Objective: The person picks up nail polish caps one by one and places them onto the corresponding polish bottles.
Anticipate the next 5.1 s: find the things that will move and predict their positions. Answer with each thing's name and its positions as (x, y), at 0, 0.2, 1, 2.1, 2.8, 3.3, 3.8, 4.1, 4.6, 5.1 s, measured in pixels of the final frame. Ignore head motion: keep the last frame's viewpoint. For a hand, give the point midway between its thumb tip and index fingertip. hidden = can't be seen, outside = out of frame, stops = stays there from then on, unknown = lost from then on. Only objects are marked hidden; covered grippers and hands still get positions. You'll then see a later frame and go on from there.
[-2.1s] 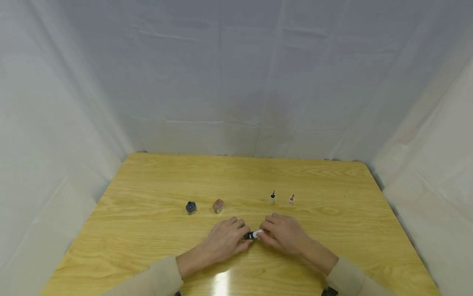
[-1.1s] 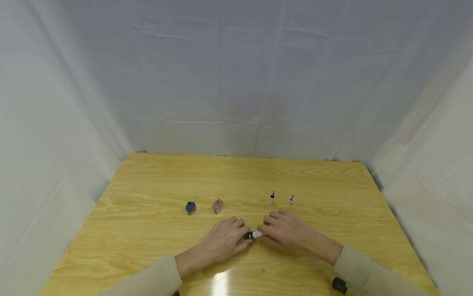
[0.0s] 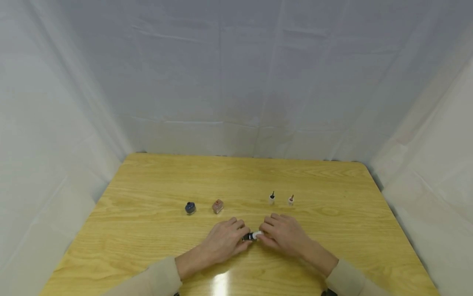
black nail polish bottle: (248, 237) (248, 238) (248, 237) (249, 238) (250, 239) (250, 239) (249, 239) (249, 238) (253, 238) (261, 237)
white nail polish cap with black brush: (257, 235) (257, 235) (258, 234) (258, 236) (258, 238) (259, 237) (259, 237) (258, 236) (262, 236) (270, 234)
left hand: (244, 234) (244, 234) (244, 234) (245, 235) (246, 237) (246, 236) (245, 236) (245, 236) (250, 235) (256, 234)
right hand: (252, 232) (253, 231) (254, 231) (254, 232) (255, 233) (255, 233) (254, 233) (253, 233) (257, 232) (263, 231)

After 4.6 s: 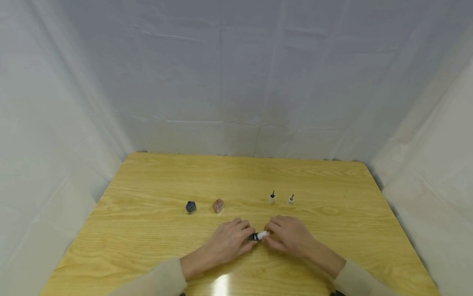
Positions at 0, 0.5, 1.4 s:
black nail polish bottle: (253, 238) (261, 237) (280, 237)
white nail polish cap with black brush: (262, 235) (270, 233) (286, 232)
left hand: (250, 234) (256, 233) (270, 235)
right hand: (257, 232) (263, 230) (277, 231)

